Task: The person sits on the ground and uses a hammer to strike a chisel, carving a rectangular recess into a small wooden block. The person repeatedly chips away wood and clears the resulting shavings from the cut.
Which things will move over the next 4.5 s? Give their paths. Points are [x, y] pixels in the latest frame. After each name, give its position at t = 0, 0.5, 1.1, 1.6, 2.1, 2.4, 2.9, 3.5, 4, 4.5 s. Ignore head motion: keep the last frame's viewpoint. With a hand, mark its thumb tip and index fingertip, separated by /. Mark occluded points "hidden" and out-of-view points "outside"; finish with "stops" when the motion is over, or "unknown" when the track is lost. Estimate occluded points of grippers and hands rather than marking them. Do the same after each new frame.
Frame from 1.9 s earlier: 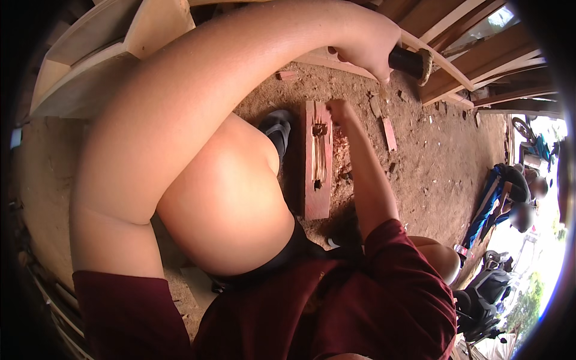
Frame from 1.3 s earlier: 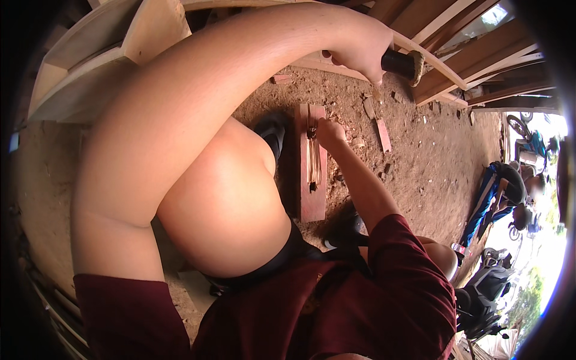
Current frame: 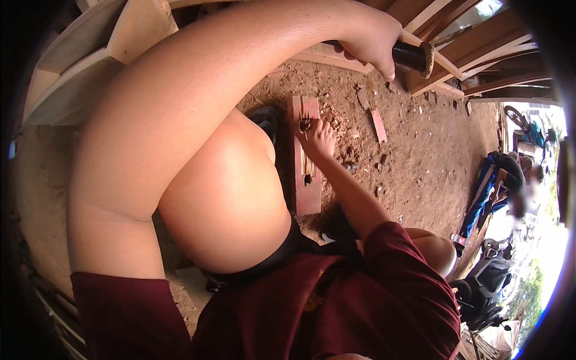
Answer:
chisel with frayed wooden handle: [396, 52] [375, 36] [374, 35] [369, 31] [322, 25] outside [298, 72] [302, 89] [294, 107] [307, 100]
ball-peen hammer with black handle: [350, 171] [350, 171] [350, 171] [350, 171] [368, 202] [395, 217] [417, 172] [401, 125] [407, 135] [402, 142]
left hand: [392, 80]/[386, 56] [372, 61]/[367, 43] [372, 59]/[366, 46] [367, 62]/[367, 36] [364, 53]/[339, 39] [391, 6]/outside [305, 56]/[302, 68] [313, 83]/[311, 77] [301, 108]/[305, 97] [319, 99]/[316, 104]
right hand: [298, 133]/[318, 117] [304, 145]/[315, 121] [301, 148]/[327, 128] [293, 147]/[324, 119] [348, 195]/[350, 191] [347, 154]/[348, 164] [370, 163]/[369, 166] [374, 141]/[372, 142] [379, 147]/[377, 148] [372, 155]/[370, 156]

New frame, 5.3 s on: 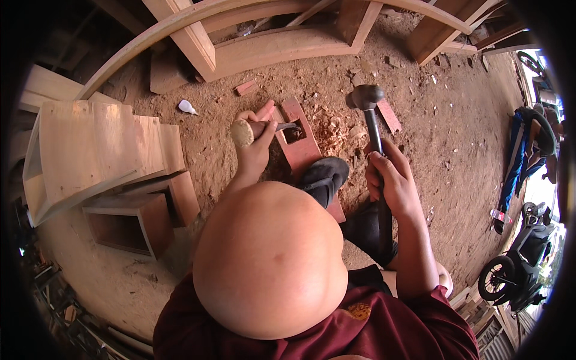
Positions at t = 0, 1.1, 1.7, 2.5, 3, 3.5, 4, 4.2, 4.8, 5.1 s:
chisel with frayed wooden handle: [263, 130] [275, 128] [273, 121] [291, 123] [289, 118] [292, 110] [276, 110] [294, 118] [278, 121] [302, 126]
ball-peen hammer with black handle: [378, 160] [370, 182] [384, 225] [393, 248] [390, 258] [406, 238] [435, 294] [438, 289] [411, 189] [384, 186]
left hand: [273, 121]/[259, 118] [297, 124]/[294, 123] [299, 116]/[299, 110] [316, 116]/[317, 107] [312, 114]/[309, 113] [314, 110]/[318, 100] [299, 109]/[298, 105] [311, 113]/[315, 104] [298, 117]/[295, 118] [321, 126]/[321, 122]
right hand: [375, 154]/[366, 153] [350, 160]/[340, 121] [344, 169]/[336, 136] [340, 163]/[326, 136] [337, 160]/[323, 127] [340, 159]/[334, 132] [336, 153]/[331, 118] [339, 165]/[333, 132] [386, 173]/[393, 137] [351, 160]/[335, 131]

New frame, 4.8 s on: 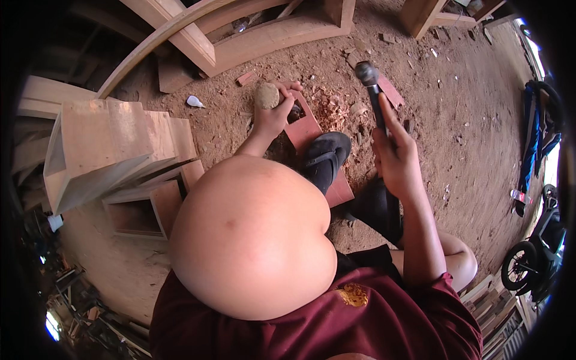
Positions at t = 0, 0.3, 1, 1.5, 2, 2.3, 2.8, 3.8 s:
chisel with frayed wooden handle: [273, 99] [298, 104] [270, 103] [271, 109] [199, 88] hidden outside [258, 38]
ball-peen hammer with black handle: [381, 126] [333, 114] [374, 119] [374, 137] [448, 210] [452, 170] [343, 133] [365, 88]
left hand: [292, 94]/[288, 94] [317, 102]/[316, 97] [287, 95]/[281, 95] [283, 98]/[276, 101] [197, 83]/[183, 61] unknown
right hand: [378, 135]/[380, 98] [341, 125]/[321, 99] [369, 131]/[372, 97] [367, 140]/[368, 109] [442, 189]/[440, 193] [451, 136]/[453, 141] [317, 127]/[341, 105] [353, 60]/[355, 72]

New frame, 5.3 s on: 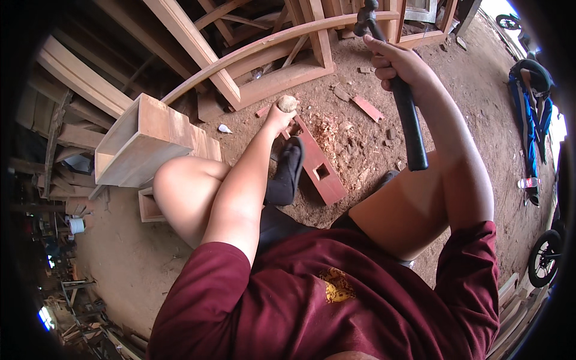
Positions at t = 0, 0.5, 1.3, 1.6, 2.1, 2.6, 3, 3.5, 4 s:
chisel with frayed wooden handle: [287, 108] [291, 110] [286, 119] [290, 115] [273, 103] [275, 98] [274, 48] [249, 34] [243, 26]
ball-peen hammer with black handle: [399, 85] [355, 99] [318, 128] [324, 126] [330, 111] [339, 113] [370, 142] [321, 161] [319, 160]
left hand: [297, 110]/[294, 100] [301, 113]/[301, 108] [294, 108]/[297, 102] [299, 111]/[299, 103] [286, 102]/[285, 93] [283, 91]/[283, 86] [292, 42]/[284, 34] [256, 35]/[257, 27] [243, 29]/[250, 22]
right hand: [366, 38]/[381, 56] [328, 74]/[338, 87] [301, 126]/[312, 119] [306, 122]/[317, 118] [307, 99]/[317, 105] [324, 88]/[331, 99] [356, 130]/[360, 132] [300, 159]/[322, 146] [305, 164]/[320, 148]

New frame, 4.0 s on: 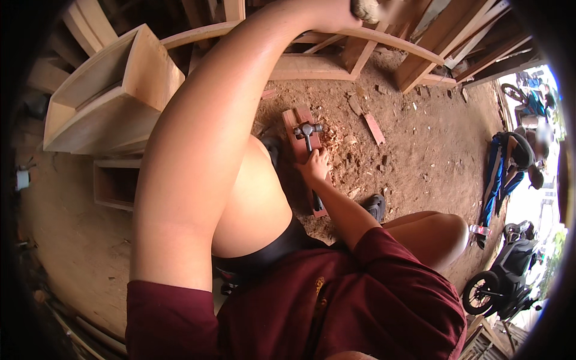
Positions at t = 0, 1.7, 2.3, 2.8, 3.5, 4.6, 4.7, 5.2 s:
chisel with frayed wooden handle: [362, 11] [302, 106] [307, 113] [306, 110] [309, 116] [305, 111] [303, 118] [305, 106]
ball-peen hammer with black handle: [312, 165] [424, 162] [349, 135] [351, 139] [350, 142] [347, 134] [342, 147] [353, 146]
left hand: [363, 16]/[370, 13] [313, 109]/[314, 102] [319, 112]/[319, 101] [316, 112]/[314, 110] [318, 117]/[314, 109] [314, 115]/[314, 100] [314, 114]/[316, 101] [314, 113]/[314, 108]
right hand: [296, 165]/[316, 152] [414, 128]/[411, 139] [339, 124]/[347, 125] [333, 124]/[338, 129] [338, 132]/[347, 132] [339, 126]/[344, 128] [329, 132]/[337, 133] [339, 120]/[341, 131]

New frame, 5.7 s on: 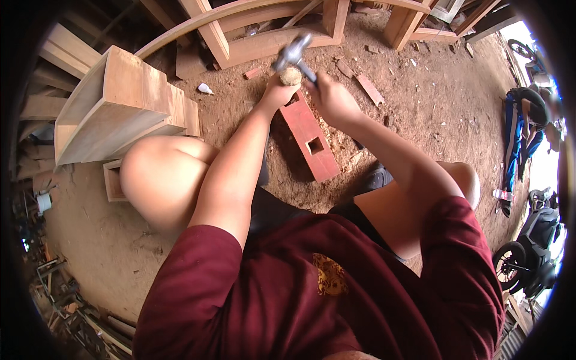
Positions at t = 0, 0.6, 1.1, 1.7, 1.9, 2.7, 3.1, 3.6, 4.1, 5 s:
chisel with frayed wooden handle: [291, 80] [278, 74] [281, 87] [282, 75] [283, 81] [282, 75] [278, 78] [276, 73] outside [246, 43]
ball-peen hammer with black handle: [322, 92] [335, 100] [320, 105] [343, 102] [341, 98] [316, 70] [309, 80] [325, 78] [373, 78] [337, 116]
left hand: [298, 86]/[297, 77] [290, 77]/[290, 73] [286, 90]/[287, 82] [288, 83]/[290, 80] [291, 85]/[291, 82] [294, 80]/[287, 78] [290, 84]/[283, 81] [286, 73]/[280, 75] outside [261, 48]/[257, 45]
right hand: [307, 80]/[318, 87] [316, 71]/[321, 87] [305, 90]/[315, 96] [327, 70]/[331, 87] [325, 68]/[330, 84] [305, 59]/[313, 69] [297, 74]/[307, 82] [308, 64]/[318, 75] [351, 39]/[356, 56] [318, 108]/[332, 111]

